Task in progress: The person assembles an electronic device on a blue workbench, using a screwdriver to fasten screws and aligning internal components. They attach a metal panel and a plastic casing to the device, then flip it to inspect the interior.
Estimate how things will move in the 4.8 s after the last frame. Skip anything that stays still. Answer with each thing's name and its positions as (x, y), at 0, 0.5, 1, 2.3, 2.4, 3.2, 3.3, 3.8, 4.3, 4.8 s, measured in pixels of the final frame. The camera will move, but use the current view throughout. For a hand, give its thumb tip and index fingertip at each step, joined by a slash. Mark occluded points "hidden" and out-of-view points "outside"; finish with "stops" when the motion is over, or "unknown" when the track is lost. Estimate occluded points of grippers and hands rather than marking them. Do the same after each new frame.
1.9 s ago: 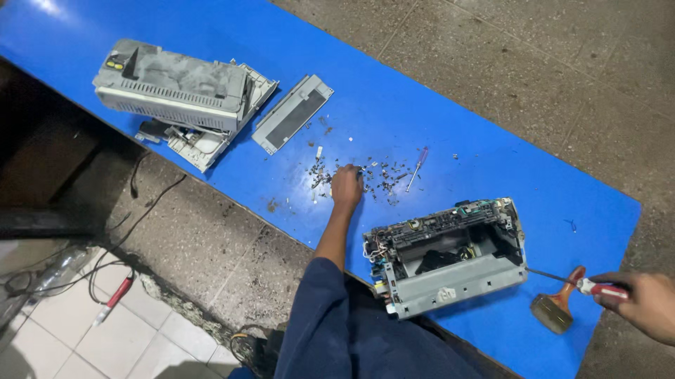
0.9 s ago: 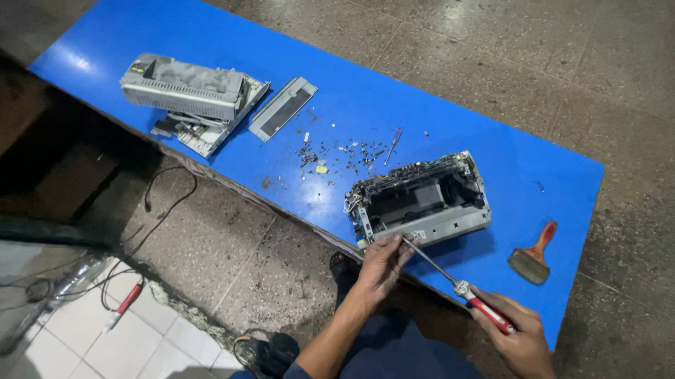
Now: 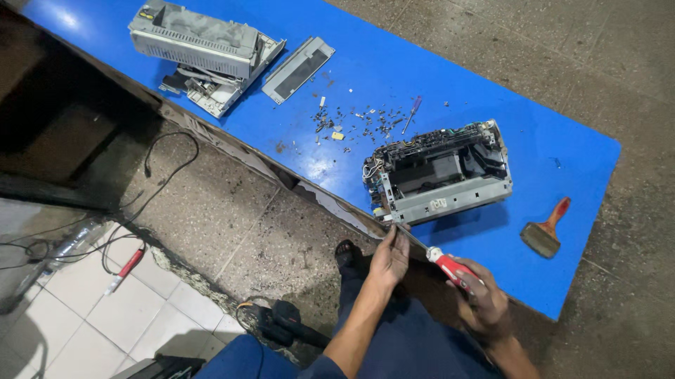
red-handled screwdriver: (439, 259) (451, 243) (462, 242) (454, 222) (452, 221) (451, 217) (450, 216) (425, 212) (401, 209) (409, 215)
left hand: (393, 228)/(397, 226) (390, 222)/(395, 219) (390, 218)/(396, 219) (403, 218)/(377, 191) (402, 218)/(380, 193) (398, 210)/(383, 195) (397, 210)/(384, 195) (394, 210)/(385, 193) (395, 224)/(402, 203) (393, 225)/(402, 209)
right hand: (449, 282)/(463, 268) (473, 266)/(492, 250) (485, 262)/(504, 245) (464, 236)/(487, 219) (464, 236)/(485, 219) (462, 232)/(485, 216) (461, 231)/(484, 215) (431, 226)/(442, 209) (409, 234)/(412, 211) (418, 226)/(418, 211)

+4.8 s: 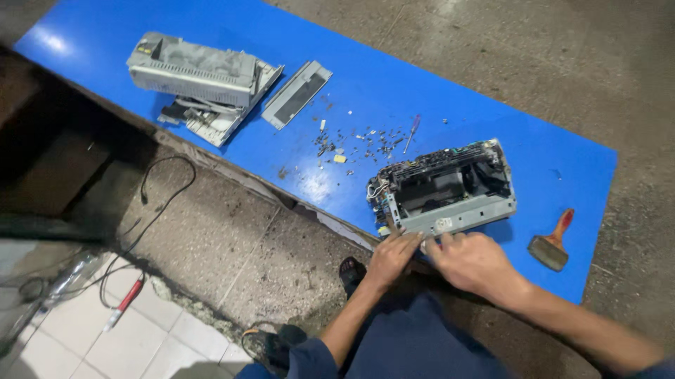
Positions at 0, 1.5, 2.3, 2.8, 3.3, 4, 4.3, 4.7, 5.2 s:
red-handled screwdriver: (427, 244) (443, 223) (439, 228) (434, 232) (426, 232) (428, 235) (428, 229) (436, 229) (435, 231)
right hand: (438, 256)/(435, 240) (436, 245)/(439, 232) (434, 253)/(442, 246) (438, 266)/(421, 244) (436, 273)/(440, 255) (436, 276)/(441, 259) (429, 258)/(425, 242) (439, 268)/(427, 249) (443, 268)/(447, 252)

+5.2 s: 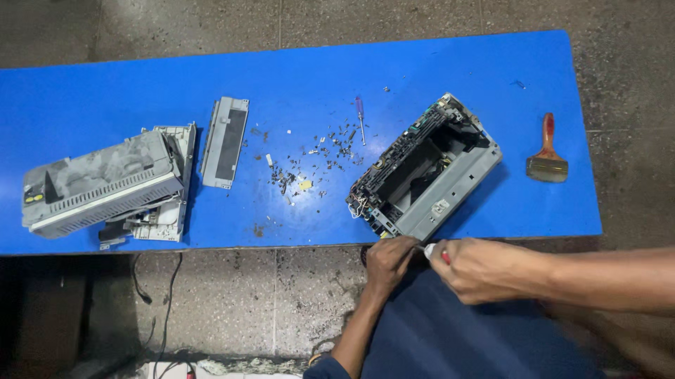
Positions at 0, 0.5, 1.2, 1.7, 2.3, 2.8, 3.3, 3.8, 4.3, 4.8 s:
red-handled screwdriver: (433, 252) (433, 270) (430, 239) (569, 189) (489, 177) stops
open printer chassis: (425, 169) (425, 169) (425, 169) (416, 170) (437, 128) (412, 153) (414, 185) (423, 163) (454, 122) (454, 122)
grey vented plastic printer cover: (101, 184) (101, 184) (101, 184) (101, 184) (101, 184) (101, 184) (93, 179) (18, 83) (422, 136) (446, 111)
left hand: (412, 249)/(413, 242) (409, 256)/(412, 246) (416, 247)/(414, 227) (446, 211)/(436, 184) (446, 147)/(423, 122) (424, 206)/(403, 175) (142, 180)/(145, 173) (133, 143)/(135, 93) (387, 179)/(420, 179) (375, 141)/(376, 134)
right hand: (458, 273)/(454, 253) (451, 309)/(432, 278) (458, 255)/(446, 244) (585, 204)/(579, 191) (477, 160)/(484, 142) (436, 157)/(432, 107) (419, 165)/(444, 136) (438, 151)/(466, 123) (444, 151)/(434, 146) (456, 152)/(464, 123)

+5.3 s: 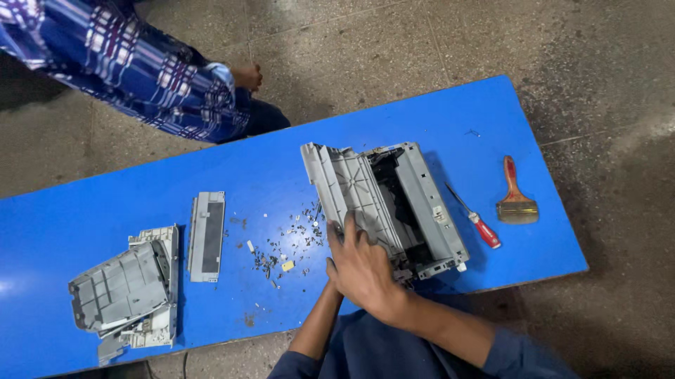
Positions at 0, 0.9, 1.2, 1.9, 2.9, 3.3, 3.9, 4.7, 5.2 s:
grey vented plastic printer cover: (350, 211) (363, 205) (374, 198) (382, 193) (383, 193) (371, 196) (379, 197) (365, 198) (380, 192)
left hand: (328, 254)/(336, 222) (350, 228)/(355, 219) (366, 218)/(365, 213) (365, 208)/(357, 214) (380, 215)/(367, 214) (378, 215)/(363, 210) (376, 213)/(361, 206) (352, 206)/(354, 205) (369, 205)/(362, 204)
right hand: (326, 265)/(331, 223) (350, 258)/(358, 225) (393, 235)/(377, 206) (395, 238)/(376, 190) (415, 234)/(397, 210) (437, 219)/(425, 199) (443, 279)/(434, 248) (428, 251)/(428, 236) (425, 251)/(424, 244)

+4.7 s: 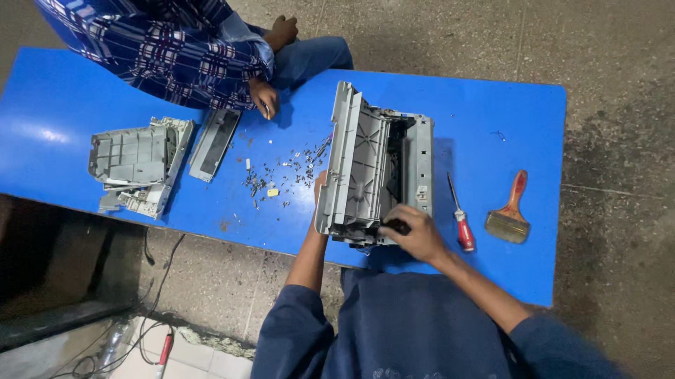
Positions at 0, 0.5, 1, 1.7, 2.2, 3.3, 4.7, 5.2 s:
grey vented plastic printer cover: (350, 163) (361, 160) (361, 160) (364, 177) (332, 175) (310, 155) (343, 184) (347, 178)
left hand: (339, 167)/(344, 168) (353, 171)/(350, 168) (355, 176)/(337, 150) (348, 158)/(331, 141) (328, 183)/(323, 165) (306, 170)/(295, 140) (314, 154)/(318, 155) (337, 167)/(337, 161)
right hand: (381, 226)/(388, 214) (386, 229)/(388, 223) (383, 228)/(393, 226) (377, 217)/(392, 180) (381, 182)/(382, 159) (392, 162)/(392, 146) (360, 179)/(366, 162) (366, 168)/(370, 143)

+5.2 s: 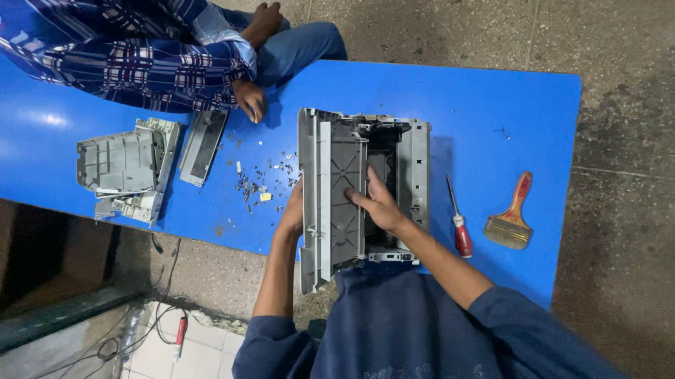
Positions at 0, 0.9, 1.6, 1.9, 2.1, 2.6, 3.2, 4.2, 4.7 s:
grey vented plastic printer cover: (332, 198) (339, 185) (338, 194) (335, 194) (334, 193) (334, 197) (336, 209) (344, 185) (352, 185)
left hand: (322, 185)/(324, 175) (334, 169)/(312, 170) (332, 177)/(309, 179) (330, 177)/(310, 177) (329, 176)/(308, 176) (330, 179)/(306, 171) (324, 188)/(309, 173) (371, 200)/(327, 150) (372, 196)/(332, 148)
right hand: (350, 191)/(354, 160) (366, 180)/(371, 157) (364, 190)/(370, 163) (360, 192)/(369, 163) (360, 191)/(367, 162) (361, 194)/(367, 164) (359, 198)/(366, 164) (372, 201)/(375, 165) (378, 207)/(387, 158)

